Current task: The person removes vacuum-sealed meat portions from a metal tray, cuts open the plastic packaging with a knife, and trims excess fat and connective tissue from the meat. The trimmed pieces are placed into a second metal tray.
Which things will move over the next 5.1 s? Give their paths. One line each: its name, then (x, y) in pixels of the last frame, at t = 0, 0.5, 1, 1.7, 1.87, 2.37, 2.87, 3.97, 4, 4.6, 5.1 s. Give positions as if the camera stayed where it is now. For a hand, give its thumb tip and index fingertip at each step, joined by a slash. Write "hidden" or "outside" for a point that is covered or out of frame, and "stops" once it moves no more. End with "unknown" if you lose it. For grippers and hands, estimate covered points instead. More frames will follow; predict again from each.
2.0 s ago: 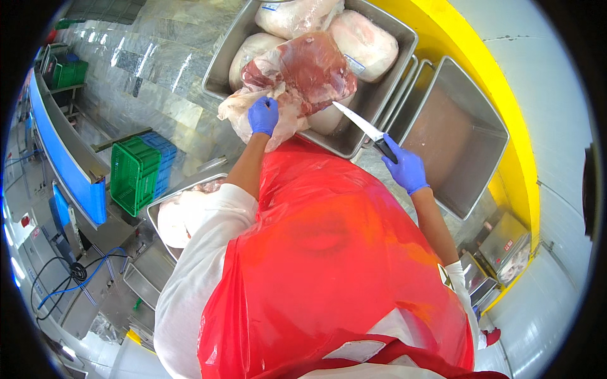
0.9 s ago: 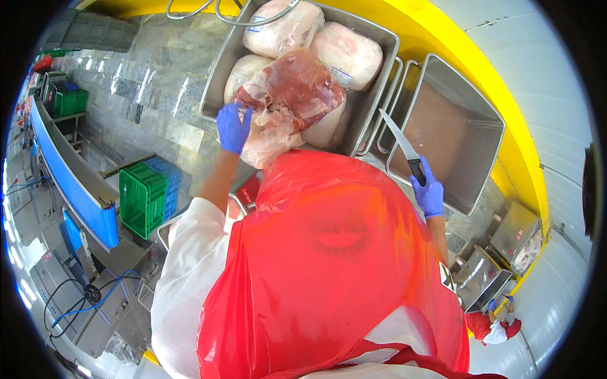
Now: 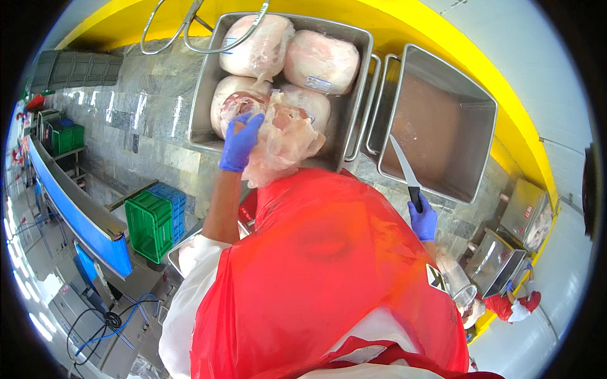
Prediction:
black-handled knife: (409, 174) (403, 154) (379, 145) (328, 113) (320, 106) (314, 114) (346, 111) (420, 145) (420, 143) (402, 115) (296, 93)
large raw meat portion: (277, 128) (265, 114) (253, 113) (249, 118) (249, 118) (271, 113) (260, 102) (334, 88) (333, 88) (317, 113) (312, 111)
loose clear plastic wrapping: (277, 153) (261, 159) (261, 159) (224, 156) (239, 157) (265, 151) (255, 140) (275, 106) (278, 105) (271, 148) (270, 148)
left hand: (259, 112)/(258, 122) (243, 110)/(227, 106) (267, 122)/(236, 100) (204, 134)/(189, 128) (219, 127)/(213, 120) (231, 119)/(231, 123) (224, 91)/(222, 87) (321, 71)/(314, 66) (332, 71)/(326, 63) (261, 127)/(256, 134) (280, 128)/(274, 131)
right hand: (410, 202)/(420, 193) (406, 183)/(415, 174) (390, 177)/(399, 165) (351, 142)/(357, 125) (344, 138)/(352, 119) (338, 141)/(342, 120) (360, 138)/(370, 128) (424, 174)/(431, 166) (424, 172)/(431, 165) (421, 142)/(423, 130) (324, 86)/(315, 76)

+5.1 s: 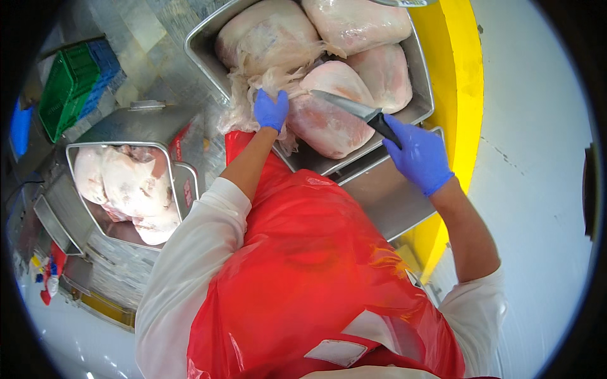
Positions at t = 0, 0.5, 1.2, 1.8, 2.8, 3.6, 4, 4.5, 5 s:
black-handled knife: (358, 111) (344, 77) (347, 115) (334, 81) (316, 61) (341, 69) (353, 104) (354, 128) (359, 123)
left hand: (282, 91)/(271, 86) (291, 87)/(289, 81) (285, 93)/(285, 89) (293, 93)/(292, 86) (290, 92)/(289, 86) (286, 81)/(282, 82) (287, 88)/(282, 89) (288, 104)/(280, 98) (313, 111)/(304, 99)
right hand: (391, 141)/(392, 121) (377, 87)/(379, 80) (357, 144)/(368, 124) (354, 91)/(362, 82) (327, 50)/(327, 49) (361, 75)/(355, 64) (368, 127)/(372, 114) (366, 153)/(371, 149) (386, 152)/(386, 144)

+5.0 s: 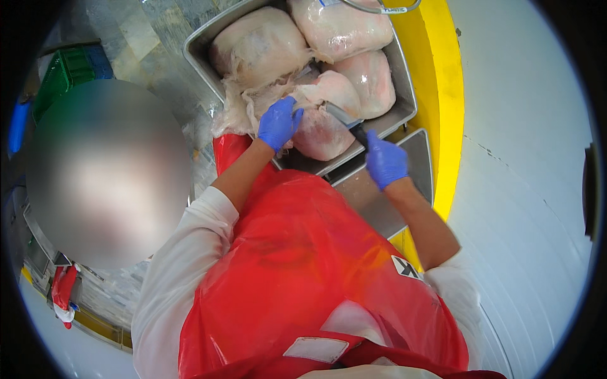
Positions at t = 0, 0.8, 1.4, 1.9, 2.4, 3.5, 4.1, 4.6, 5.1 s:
black-handled knife: (347, 121) (302, 103) (348, 122) (332, 125) (335, 124) (373, 155) (310, 132) (333, 153) (340, 155)
loose clear plastic wrapping: (252, 104) (252, 116) (258, 112) (257, 108) (256, 107) (251, 122) (250, 123) (250, 123) (244, 119)
left hand: (303, 113)/(294, 102) (301, 127)/(299, 128) (311, 135)/(305, 138) (299, 132)/(292, 134) (302, 130)/(296, 131) (288, 153)/(280, 157) (288, 149)/(281, 156) (279, 139)/(273, 145) (272, 126)/(271, 134)
right hand: (374, 148)/(374, 140) (324, 111)/(323, 105) (363, 146)/(362, 127) (338, 149)/(343, 138) (345, 146)/(349, 138) (387, 166)/(388, 150) (332, 144)/(333, 133) (349, 181)/(353, 159) (362, 184)/(363, 163)

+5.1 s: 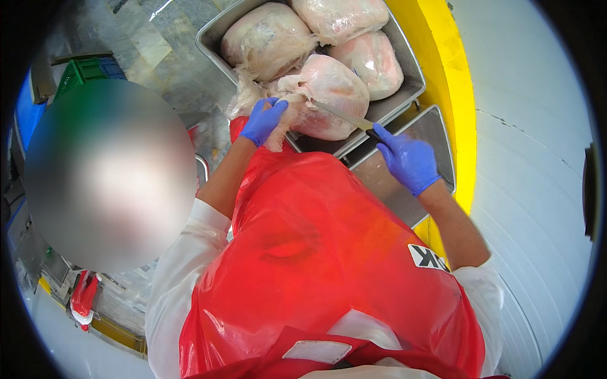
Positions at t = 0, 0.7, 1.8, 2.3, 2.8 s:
black-handled knife: (353, 119) (341, 127) (351, 213) (363, 225) (321, 256)
large raw meat portion: (328, 97) (328, 97) (327, 102) (345, 117) (341, 93)
loose clear plastic wrapping: (258, 99) (263, 101) (260, 105) (305, 113) (309, 79)
left hand: (285, 104)/(285, 113) (294, 112)/(294, 119) (278, 102)/(274, 102) (384, 121)/(384, 112) (323, 125)/(322, 119)
right hand: (378, 147)/(376, 126) (357, 155)/(358, 135) (334, 234)/(344, 232) (345, 241)/(353, 238) (312, 260)/(316, 260)

